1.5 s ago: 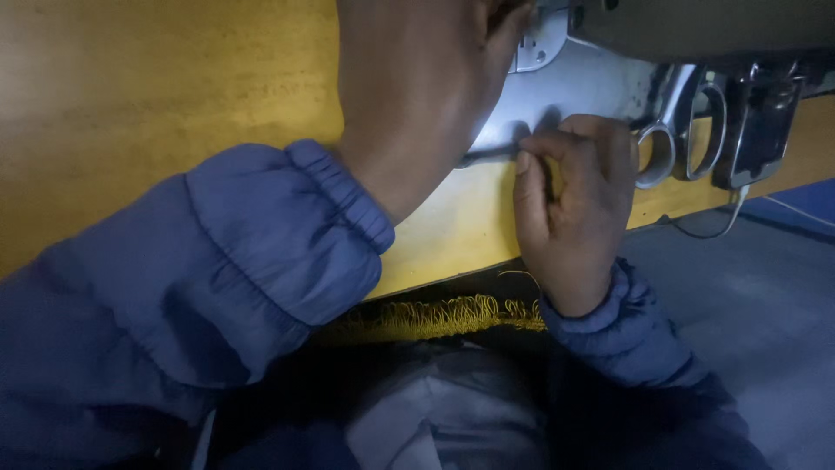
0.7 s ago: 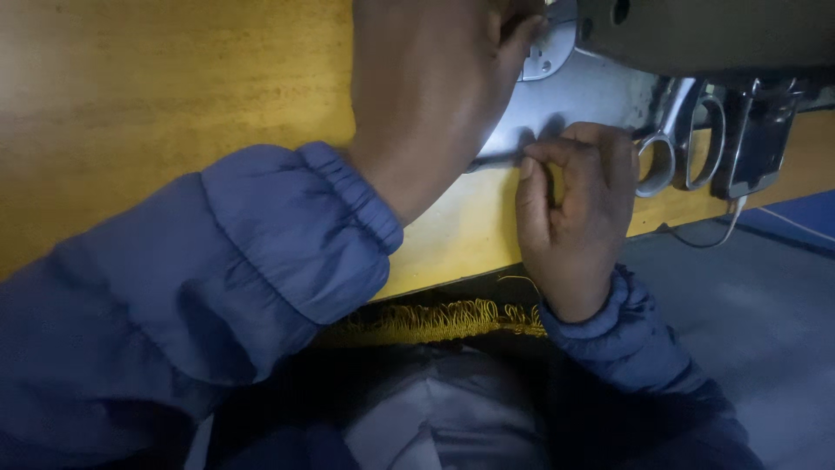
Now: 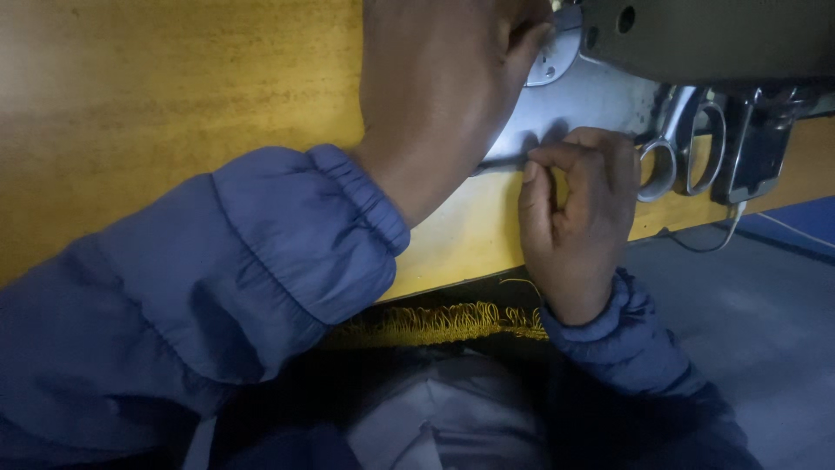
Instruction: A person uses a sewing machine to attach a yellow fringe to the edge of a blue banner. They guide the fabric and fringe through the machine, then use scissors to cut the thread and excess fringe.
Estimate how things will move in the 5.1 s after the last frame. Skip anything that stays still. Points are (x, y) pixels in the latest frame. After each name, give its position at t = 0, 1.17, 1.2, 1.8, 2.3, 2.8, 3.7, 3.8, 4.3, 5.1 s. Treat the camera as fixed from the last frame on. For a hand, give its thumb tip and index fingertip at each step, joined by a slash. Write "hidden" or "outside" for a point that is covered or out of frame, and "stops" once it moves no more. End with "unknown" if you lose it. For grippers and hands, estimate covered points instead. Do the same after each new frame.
left hand: (555, 31)/(534, 46) (547, 25)/(533, 36) (547, 23)/(535, 37) (548, 33)/(537, 32) (548, 33)/(529, 34) (554, 32)/(536, 27) (555, 33)/(539, 28) (552, 33)/(531, 40) (549, 33)/(514, 23) (545, 39)/(506, 36)
right hand: (541, 166)/(545, 162) (562, 63)/(569, 56) (563, 63)/(567, 57) (571, 86)/(573, 83) (570, 89)/(574, 86) (570, 87)/(572, 87) (568, 83)/(571, 89) (570, 83)/(573, 109) (563, 68)/(616, 35) (558, 54)/(616, 22)

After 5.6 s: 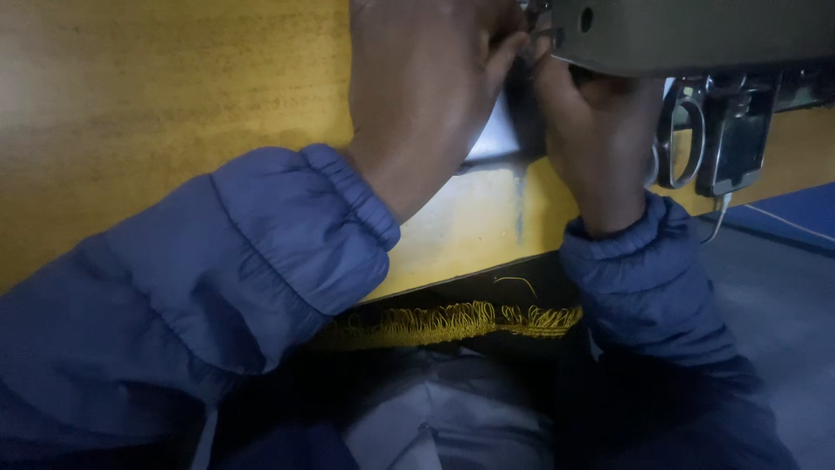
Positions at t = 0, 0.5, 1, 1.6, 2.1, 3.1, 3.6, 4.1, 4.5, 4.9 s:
left hand: (529, 41)/(509, 41) (521, 35)/(504, 52) (529, 33)/(512, 47) (531, 36)/(514, 39) (523, 33)/(512, 43) (531, 30)/(514, 41) (534, 32)/(519, 39) (526, 22)/(517, 31) (523, 22)/(516, 23) (524, 25)/(512, 30)
right hand: (537, 61)/(580, 29) (554, 60)/(558, 58) (538, 130)/(539, 136) (532, 126)/(536, 139) (535, 127)/(538, 138) (531, 130)/(539, 137) (533, 130)/(538, 137) (553, 68)/(567, 68) (540, 47)/(554, 40) (538, 49)/(584, 14)

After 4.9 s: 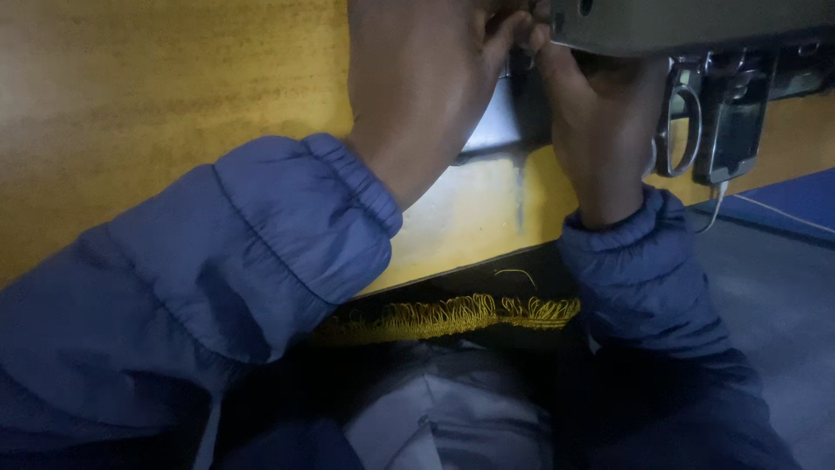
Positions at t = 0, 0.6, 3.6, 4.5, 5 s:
left hand: (522, 20)/(510, 26) (522, 25)/(489, 31) (260, 276)/(270, 272) (515, 32)/(489, 44) (318, 237)/(325, 233)
right hand: (537, 45)/(581, 9) (535, 45)/(592, 7) (536, 69)/(600, 24) (532, 60)/(580, 19) (540, 69)/(590, 36)

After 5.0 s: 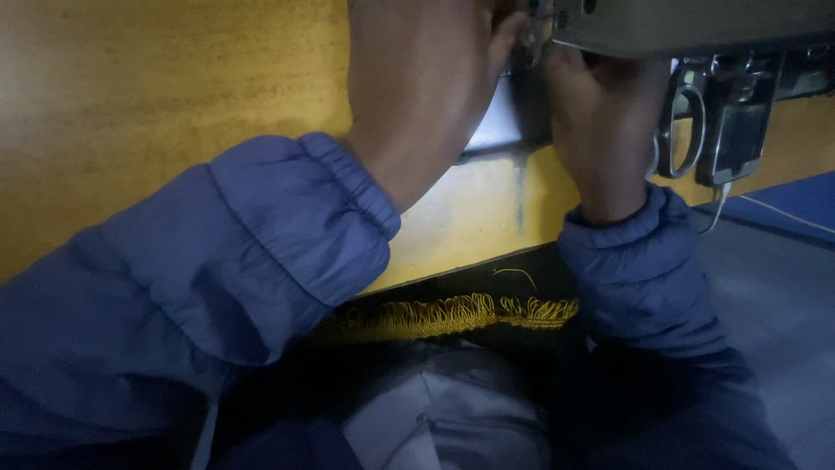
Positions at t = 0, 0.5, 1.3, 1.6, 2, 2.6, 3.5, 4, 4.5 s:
large metal scissors: (677, 115) (677, 115) (677, 115) (677, 115) (677, 115) (677, 115) (677, 115) (677, 115) (663, 99)
left hand: (317, 230)/(323, 226) (514, 25)/(498, 37) (520, 27)/(507, 31) (521, 24)/(496, 29) (520, 21)/(493, 33) (518, 34)/(490, 54) (564, 123)/(545, 134) (570, 131)/(545, 143) (548, 111)/(537, 129)
right hand: (544, 59)/(597, 24) (539, 66)/(589, 27) (545, 51)/(576, 21) (538, 49)/(586, 11) (537, 52)/(593, 6) (536, 53)/(564, 37) (567, 134)/(587, 113) (569, 134)/(573, 140) (637, 158)/(639, 164)

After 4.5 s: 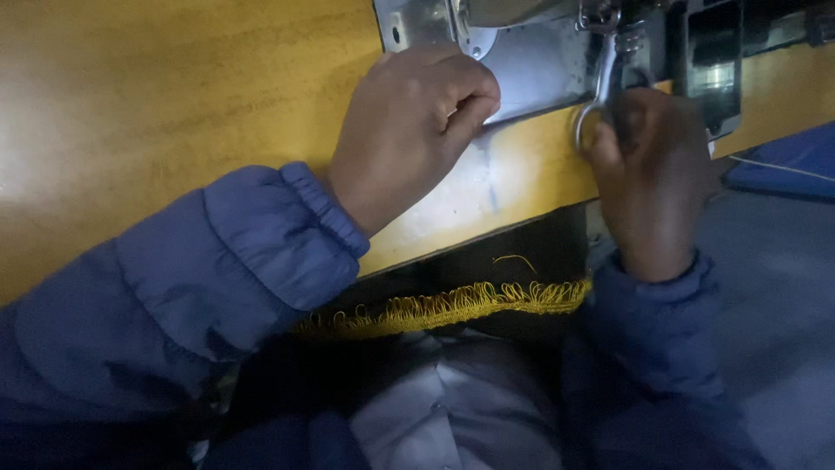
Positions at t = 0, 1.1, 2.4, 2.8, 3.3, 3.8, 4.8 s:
large metal scissors: (611, 78) (534, 214) (609, 107) (590, 70) (576, 80) stops
left hand: (492, 102)/(487, 120) (494, 108)/(481, 137) (446, 69)/(451, 107) (460, 30)/(447, 50) (455, 28)/(448, 41) (458, 25)/(453, 37) (470, 27)/(460, 33)
right hand: (605, 137)/(606, 142) (531, 316)/(532, 303) (608, 193)/(605, 182) (555, 143)/(581, 107) (543, 141)/(572, 99) (547, 145)/(574, 105) (545, 147)/(575, 109)

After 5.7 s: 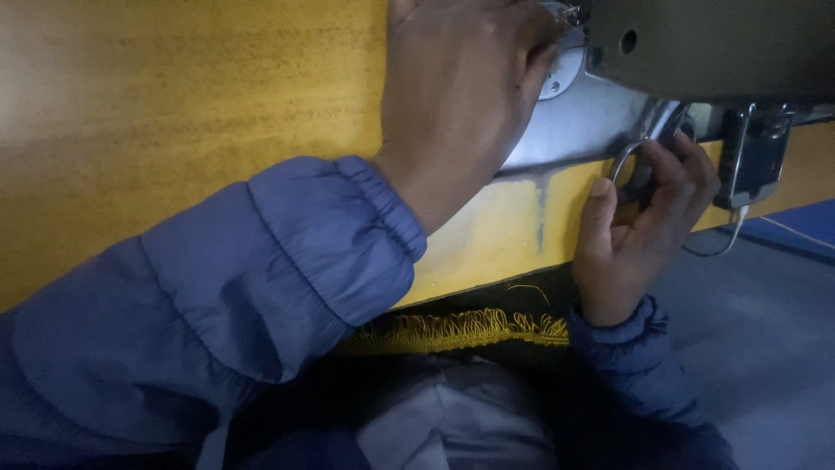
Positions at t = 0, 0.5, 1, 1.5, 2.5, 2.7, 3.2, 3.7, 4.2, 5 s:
left hand: (558, 52)/(545, 58) (559, 51)/(545, 57) (566, 52)/(542, 60) (565, 50)/(550, 55) (562, 53)/(554, 57) (566, 56)/(557, 62) (565, 46)/(554, 50) (558, 47)/(551, 53) (564, 45)/(555, 42) (566, 49)/(552, 50)

